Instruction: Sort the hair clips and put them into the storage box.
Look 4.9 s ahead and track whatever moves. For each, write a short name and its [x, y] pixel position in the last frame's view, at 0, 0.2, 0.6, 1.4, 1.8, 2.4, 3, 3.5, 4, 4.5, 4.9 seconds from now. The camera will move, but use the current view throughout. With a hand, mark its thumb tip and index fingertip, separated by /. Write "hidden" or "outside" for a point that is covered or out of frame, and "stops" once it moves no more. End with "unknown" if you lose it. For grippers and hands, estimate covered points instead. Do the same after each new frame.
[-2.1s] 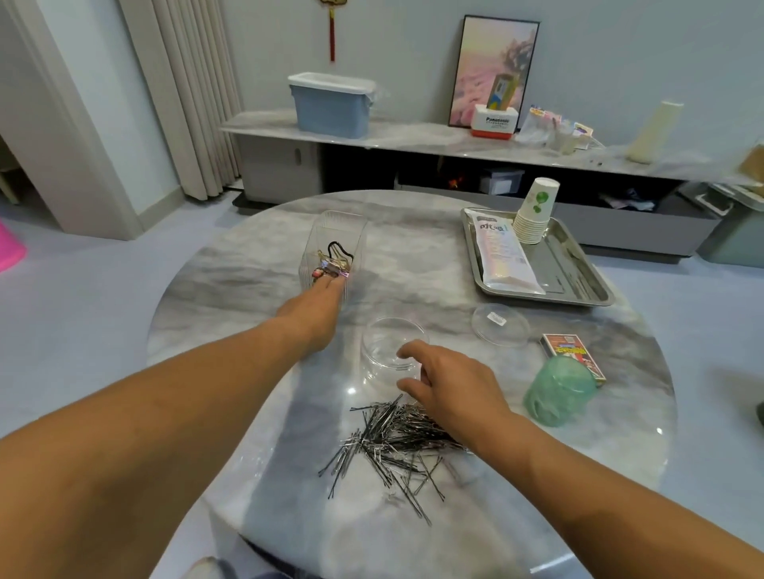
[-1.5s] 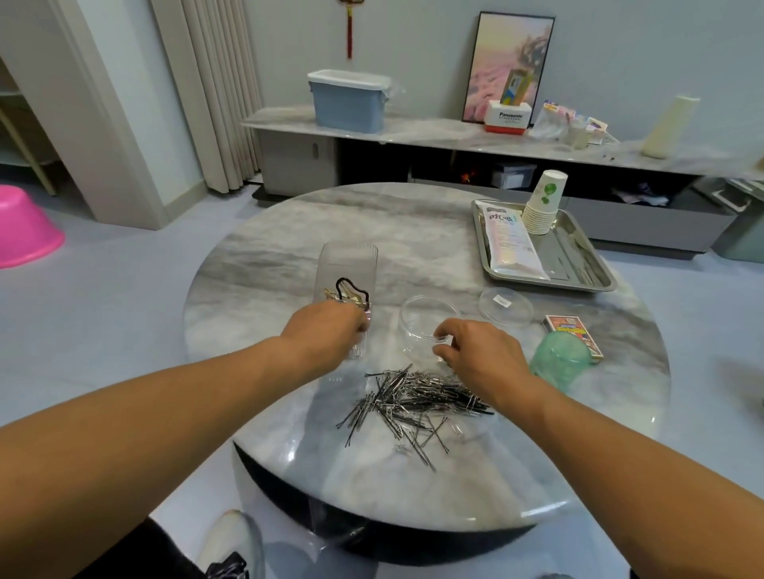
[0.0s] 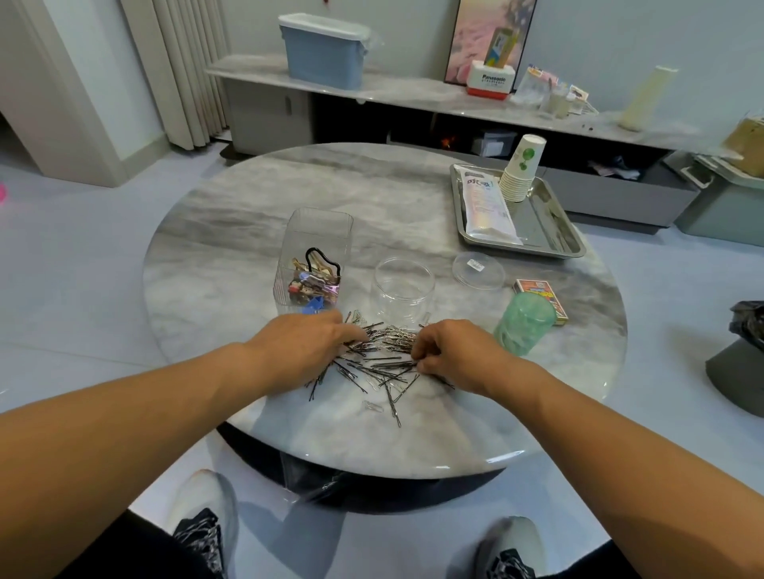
small bunch of black bobby pins: hidden hidden hidden [397, 369] [401, 371] [400, 346] [406, 312] [374, 238] [329, 192] hidden hidden
left hand: [348, 341]/[371, 330] [343, 328]/[360, 309] [375, 378]/[383, 374] [384, 364]/[390, 351] [389, 362]/[384, 360] [381, 352]/[381, 345] [404, 327]/[404, 328] [380, 243]/[384, 239] [324, 193]/[325, 193] [364, 236]/[316, 188] [324, 287]/[352, 198]
right hand: [420, 366]/[413, 357] [434, 361]/[425, 358] [413, 372]/[407, 365] [412, 381]/[410, 366] [415, 373]/[416, 366] [412, 345]/[412, 345] [405, 302]/[415, 291] [413, 262]/[409, 242] [366, 275]/[355, 260] [389, 280]/[376, 272] [426, 359]/[419, 340]

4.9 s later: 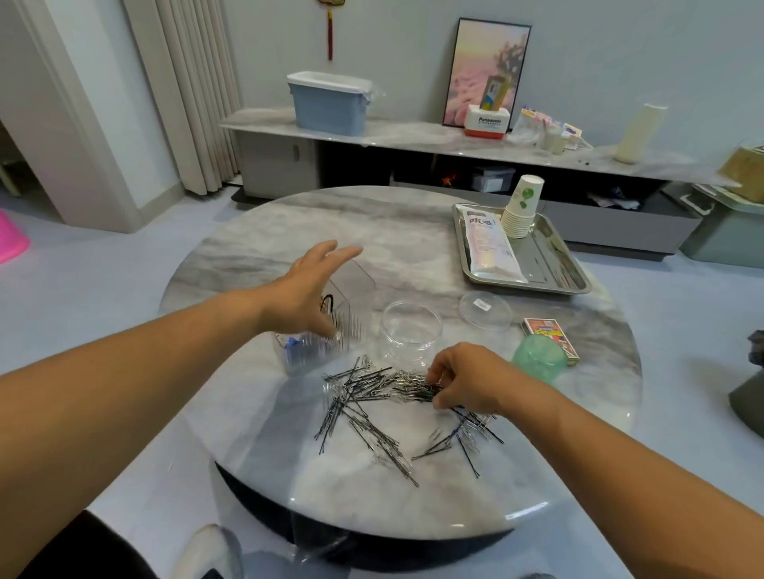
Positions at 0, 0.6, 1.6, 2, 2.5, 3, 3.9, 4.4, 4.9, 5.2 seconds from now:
thick bunch of black bobby pins: hidden hidden [431, 361] [418, 361] [428, 350] [416, 367] [388, 368] [377, 378] [387, 381] [400, 374]
left hand: [332, 335]/[358, 248] [310, 337]/[368, 289] [412, 381]/[401, 369] [414, 391]/[417, 361] [399, 400]/[403, 369] [399, 372]/[398, 362] [389, 362]/[403, 356] [384, 367]/[400, 363] [387, 349]/[413, 366] [388, 343]/[424, 361]
right hand: [436, 406]/[429, 386] [442, 385]/[442, 384] [436, 370]/[437, 369] [415, 370]/[415, 371] [423, 359]/[424, 366] [419, 380]/[427, 380] [438, 359]/[436, 357] [448, 408]/[456, 408] [433, 371]/[435, 383] [414, 367]/[406, 369]

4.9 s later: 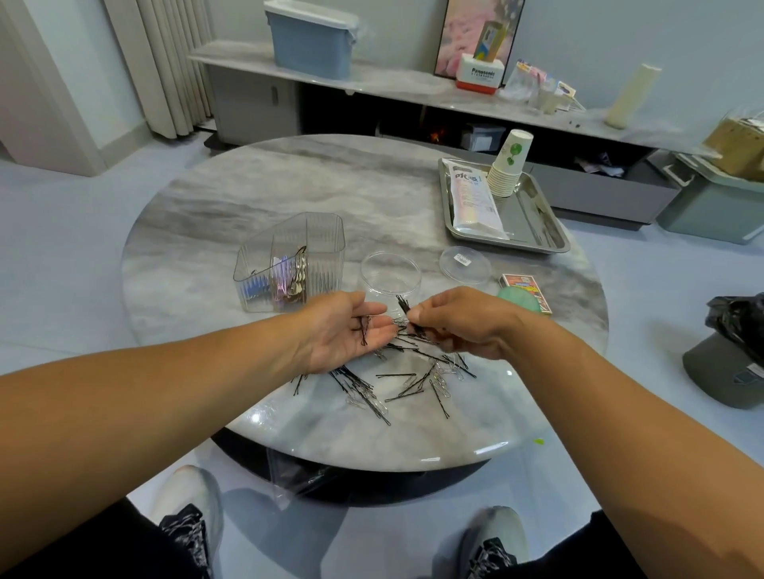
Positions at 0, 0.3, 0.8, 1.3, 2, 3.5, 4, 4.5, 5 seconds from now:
thick bunch of black bobby pins: [364, 328] [377, 321] [349, 320] [345, 322] [341, 325] [365, 325] [364, 331] [362, 330] [332, 219]
left hand: [365, 297]/[390, 314] [366, 290]/[401, 309] [355, 284]/[376, 303] [343, 288]/[369, 310] [340, 286]/[366, 311] [388, 325]/[394, 312] [385, 329]/[396, 317] [378, 327]/[388, 316] [339, 204]/[356, 213]
right hand: [410, 319]/[412, 331] [392, 314]/[383, 316] [417, 359]/[418, 341] [415, 337]/[419, 332] [417, 337]/[415, 339] [381, 308]/[379, 316] [387, 316]/[394, 318] [414, 292]/[411, 306] [419, 258]/[402, 269]

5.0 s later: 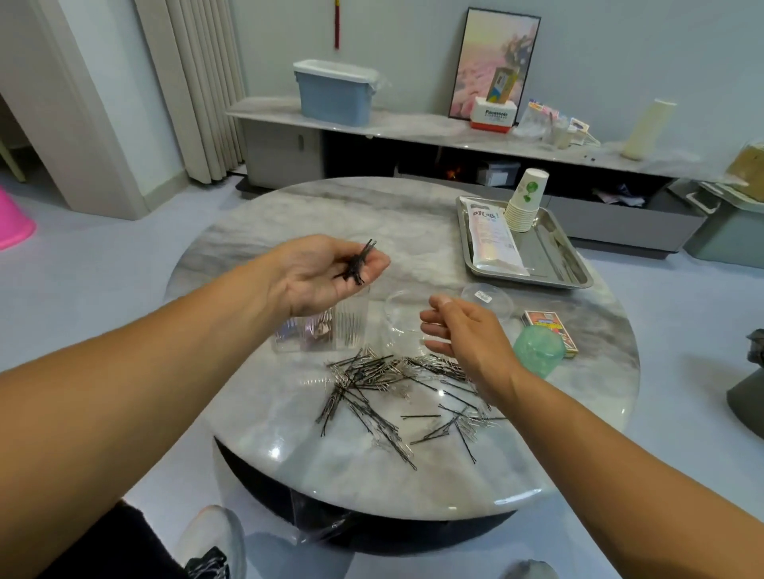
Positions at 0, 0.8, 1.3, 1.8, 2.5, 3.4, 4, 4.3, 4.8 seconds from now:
small bunch of black bobby pins: hidden hidden hidden hidden hidden [437, 366] [434, 381] [423, 343] [377, 362]
left hand: [363, 248]/[380, 256] [327, 191]/[341, 246] [372, 376]/[368, 351] [388, 367]/[398, 352] [394, 410]/[409, 367] [408, 400]/[416, 372] [398, 385]/[408, 368] [411, 322]/[419, 341] [382, 332]/[397, 348]
right hand: [440, 297]/[424, 308] [444, 370]/[439, 361] [440, 380]/[441, 381] [470, 386]/[460, 370] [485, 370]/[472, 371] [456, 368]/[451, 366] [446, 383]/[450, 387] [427, 351]/[433, 359] [455, 395]/[453, 384]

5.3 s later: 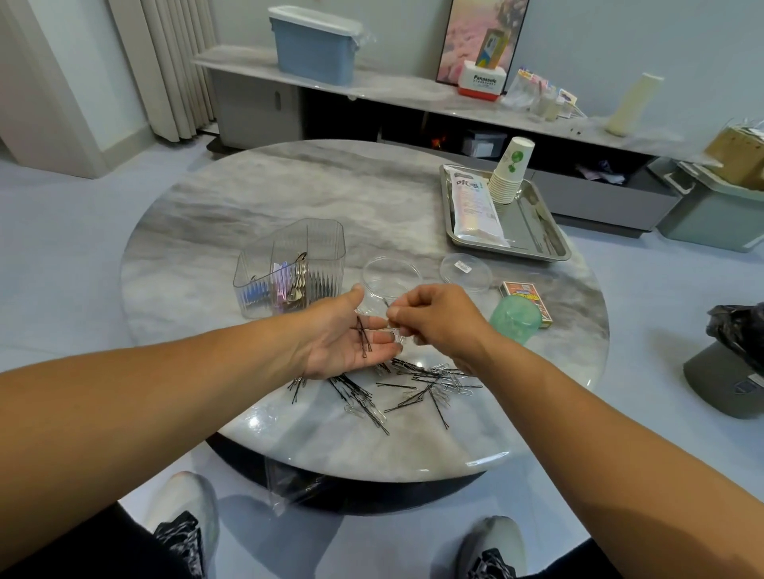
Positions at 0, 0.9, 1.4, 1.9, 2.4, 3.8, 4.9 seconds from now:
small bunch of black bobby pins: [363, 335] [355, 347] [370, 340] [375, 336] [361, 231] hidden hidden
left hand: [365, 288]/[391, 329] [374, 325]/[382, 337] [369, 310]/[395, 329] [362, 292]/[401, 328] [360, 226]/[368, 235] [357, 359]/[357, 303] [329, 359]/[342, 320]
right hand: [390, 314]/[392, 316] [408, 347]/[416, 355] [388, 336]/[393, 333] [392, 321]/[396, 325] [424, 326]/[430, 340] [394, 338]/[382, 327] [384, 345]/[376, 318]

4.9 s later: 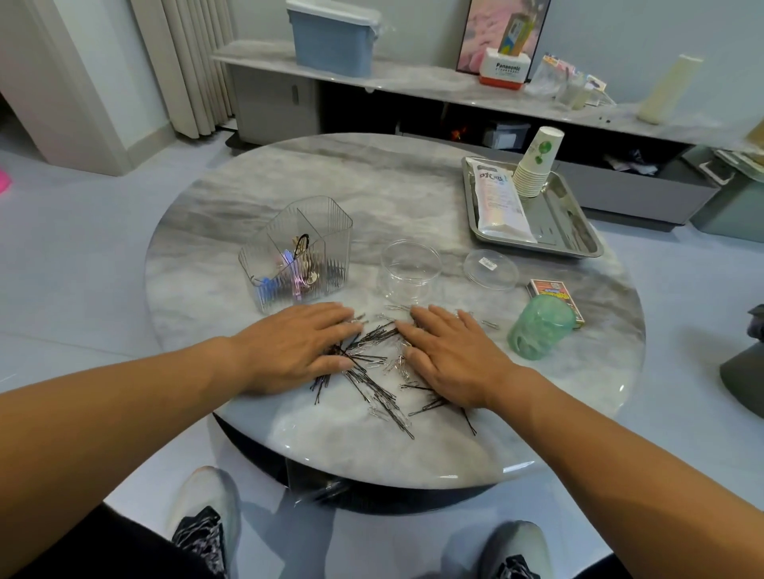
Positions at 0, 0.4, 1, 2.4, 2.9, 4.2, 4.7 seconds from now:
clear ribbed storage box: [298, 255] [298, 255] [298, 255] [298, 255] [298, 255] [314, 247] [300, 244]
bunch of long black bobby pins: hidden [395, 333] [404, 337] [412, 292] [410, 297] hidden hidden
left hand: [352, 360]/[364, 320] [373, 328]/[374, 320] [372, 334]/[356, 336] [404, 309]/[402, 294] [404, 312]/[394, 291] [325, 252]/[304, 224] [342, 320]/[329, 313]
right hand: [407, 345]/[398, 317] [417, 332]/[409, 317] [417, 333]/[422, 333] [414, 306]/[412, 306] [398, 305]/[405, 308] [331, 210]/[344, 219] [360, 337]/[350, 318]

